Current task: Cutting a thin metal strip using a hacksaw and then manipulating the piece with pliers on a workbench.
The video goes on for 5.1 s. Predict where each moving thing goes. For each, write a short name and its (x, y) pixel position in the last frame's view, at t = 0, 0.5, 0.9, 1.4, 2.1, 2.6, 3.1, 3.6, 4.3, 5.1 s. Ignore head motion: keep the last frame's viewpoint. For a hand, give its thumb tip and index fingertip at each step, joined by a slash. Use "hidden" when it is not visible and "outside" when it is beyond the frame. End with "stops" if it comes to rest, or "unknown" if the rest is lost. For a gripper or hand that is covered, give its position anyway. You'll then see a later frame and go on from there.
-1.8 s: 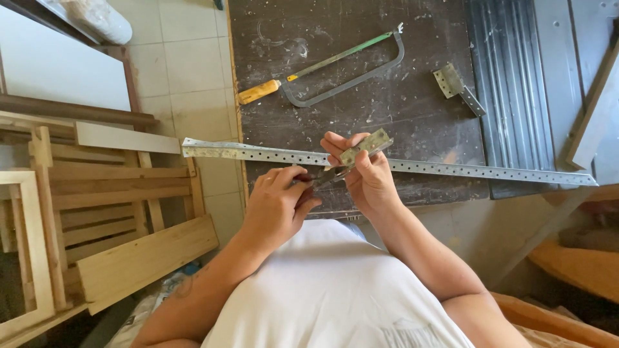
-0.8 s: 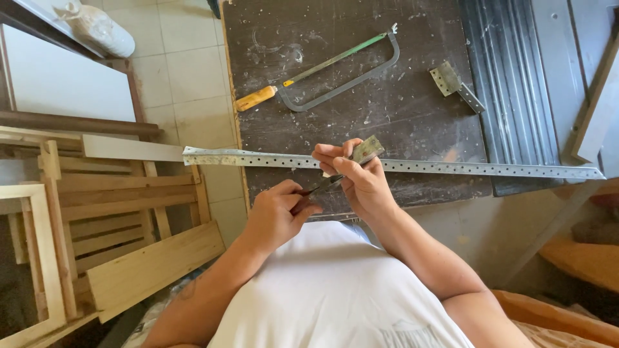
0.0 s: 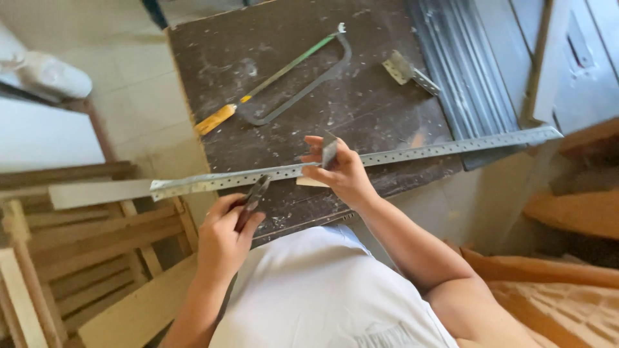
red-handled pliers: (252, 201) (268, 208) (293, 200) (273, 175) (215, 189) (219, 235) (235, 237) (246, 241) (237, 230) (247, 233)
short perforated metal angle piece: (329, 152) (395, 110) (399, 114) stops
wide perforated metal angle piece: (398, 68) (398, 68) (399, 66) (346, 97) (252, 198) (221, 212) (223, 233) (261, 217) (272, 207) (277, 214)
left hand: (262, 214)/(251, 212) (276, 220)/(268, 215) (303, 212)/(291, 209) (299, 190)/(290, 180) (233, 202)/(230, 215) (228, 252)/(221, 249) (243, 254)/(227, 264) (252, 251)/(237, 259) (245, 248)/(231, 251) (248, 248)/(237, 251)
right hand: (302, 175)/(308, 143) (382, 122)/(402, 114) (396, 80)/(414, 69) (349, 107)/(352, 111) (267, 204)/(262, 183) (246, 217)/(247, 187) (243, 241)/(243, 198) (275, 233)/(270, 207) (280, 213)/(290, 201) (285, 218)/(288, 208)

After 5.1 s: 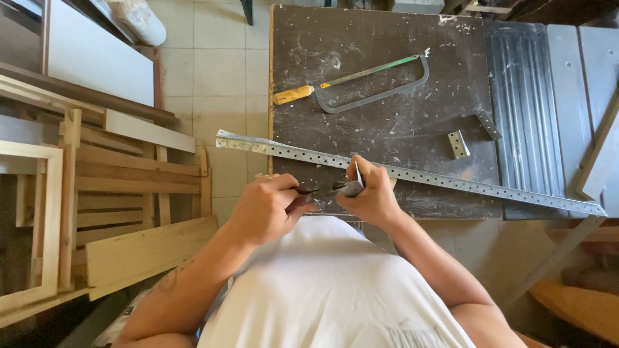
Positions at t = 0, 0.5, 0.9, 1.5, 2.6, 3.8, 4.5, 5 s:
red-handled pliers: (315, 192) (320, 187) (315, 189) (320, 186) (323, 178) (299, 167) (299, 178) (302, 192)
wide perforated metal angle piece: (354, 182) (356, 177) (350, 179) (350, 177) (353, 169) (347, 147) (365, 148) (378, 148)
left hand: (313, 205)/(299, 206) (318, 204)/(307, 196) (317, 203)/(297, 204) (319, 202)/(309, 196) (327, 193)/(304, 196) (304, 184)/(293, 185) (301, 195)/(287, 201) (307, 205)/(297, 199)
right hand: (348, 193)/(356, 183) (352, 189)/(361, 179) (346, 195)/(355, 183) (337, 188)/(353, 180) (344, 175)/(357, 169) (365, 145)/(351, 130) (379, 143)/(363, 136) (381, 152)/(383, 158)

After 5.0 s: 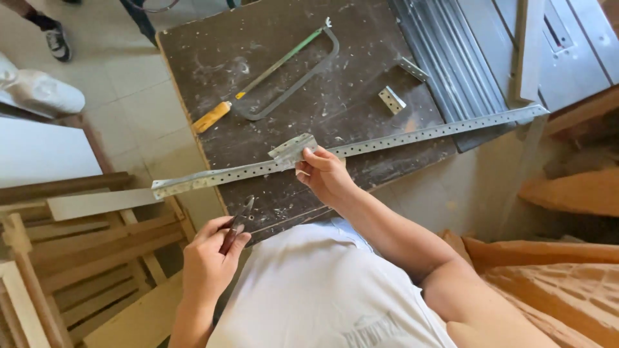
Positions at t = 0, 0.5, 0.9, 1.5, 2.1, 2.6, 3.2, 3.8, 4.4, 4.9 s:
red-handled pliers: (238, 223) (271, 210) (290, 198) (296, 196) (297, 194) (290, 194) (283, 205) (277, 208) (212, 197) (203, 218)
short perforated metal angle piece: (392, 100) (392, 100) (392, 100) (392, 100) (392, 100) (384, 97) (383, 96) (373, 102) (263, 151) (243, 176)
wide perforated metal angle piece: (293, 151) (408, 105) (414, 96) stops
left hand: (246, 235)/(238, 231) (281, 221)/(270, 221) (300, 208)/(289, 209) (306, 205)/(294, 211) (308, 203)/(298, 206) (304, 204)/(298, 205) (297, 215)/(292, 216) (286, 219)/(276, 230) (215, 220)/(208, 214) (210, 235)/(196, 241)
right hand: (304, 150)/(308, 155) (413, 111)/(418, 112) (418, 103)/(424, 101) (422, 77)/(421, 84) (442, 82)/(439, 85) (385, 110)/(392, 102) (384, 109)/(392, 107) (377, 90)/(382, 90) (274, 135)/(273, 136) (240, 182)/(238, 181)

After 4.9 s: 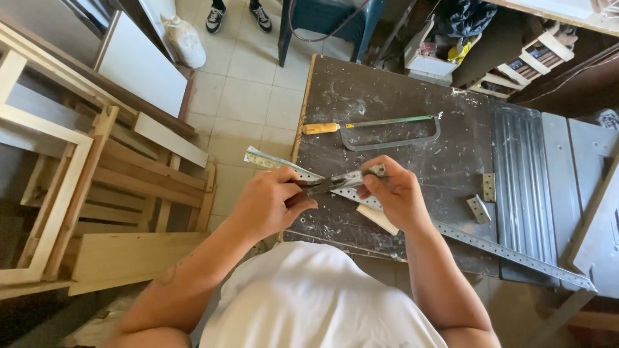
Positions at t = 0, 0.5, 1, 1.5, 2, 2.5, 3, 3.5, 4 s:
red-handled pliers: (317, 187) (310, 194) (316, 192) (320, 188) (334, 210) (357, 209) (350, 209) (339, 211) (353, 204)
short perforated metal angle piece: (358, 177) (354, 181) (359, 182) (379, 182) (436, 197) (460, 205) stops
left hand: (315, 202)/(299, 201) (309, 210)/(296, 213) (314, 206)/(301, 207) (312, 204)/(305, 200) (321, 225)/(310, 222) (342, 225)/(326, 227) (345, 222)/(333, 224) (335, 226)/(323, 223) (355, 238)/(352, 219)
right hand: (366, 177)/(361, 176) (356, 180)/(355, 182) (361, 180)/(362, 183) (390, 179)/(388, 186) (445, 197)/(447, 200) (476, 208)/(484, 203) (473, 216)/(491, 221) (483, 213)/(493, 217) (351, 201)/(342, 202)

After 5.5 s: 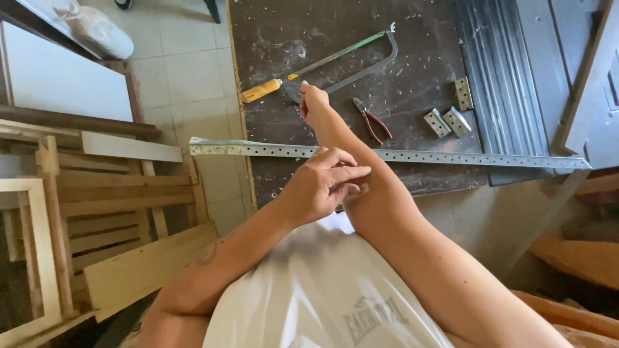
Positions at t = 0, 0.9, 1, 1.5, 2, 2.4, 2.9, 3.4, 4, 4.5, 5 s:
adhesive bandage: (356, 191) hidden hidden hidden hidden (348, 190) (345, 190) (338, 191) (324, 205) (275, 173) (265, 173)
left hand: (357, 185)/(366, 172) (358, 182)/(361, 185) (359, 181)/(361, 184) (360, 180)/(357, 183) (352, 179)/(355, 180) (346, 180)/(353, 178) (339, 180)/(343, 181) (325, 189)/(324, 193) (309, 203)/(310, 204) (262, 175)/(263, 175) (252, 175)/(251, 177)
right hand: (303, 82)/(300, 94) (310, 96)/(307, 103) (311, 97)/(308, 101) (311, 98)/(310, 103) (314, 96)/(310, 100) (314, 96)/(311, 101) (315, 96)/(311, 101) (316, 96)/(312, 100) (316, 95)/(313, 101) (264, 119)/(263, 121) (266, 183)/(265, 180)

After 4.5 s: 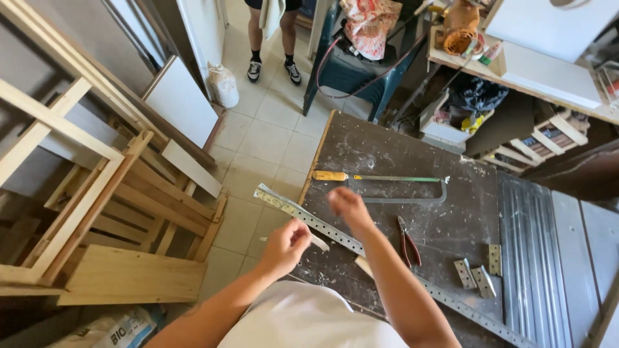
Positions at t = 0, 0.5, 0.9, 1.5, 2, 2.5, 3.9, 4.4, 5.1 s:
small light wooden block: (364, 265) (364, 265) (364, 265) (364, 265) (364, 265) (364, 265) (364, 265) (364, 265) (291, 213)
adhesive bandage: (318, 242) (312, 237) (312, 250) (323, 207) (302, 219) (312, 212) (484, 229) stops
left hand: (311, 237)/(311, 238) (304, 232)/(303, 234) (314, 249)/(312, 251) (322, 236)/(322, 229) (317, 222)/(309, 222) (320, 216)/(318, 217) (384, 305)/(383, 303) unknown
right hand: (331, 197)/(327, 198) (314, 244)/(314, 242) (309, 253)/(309, 248) (332, 206)/(335, 209) (318, 222)/(316, 218) (329, 214)/(334, 217) (458, 258)/(458, 252) (406, 266)/(405, 263) (363, 276)/(370, 271)

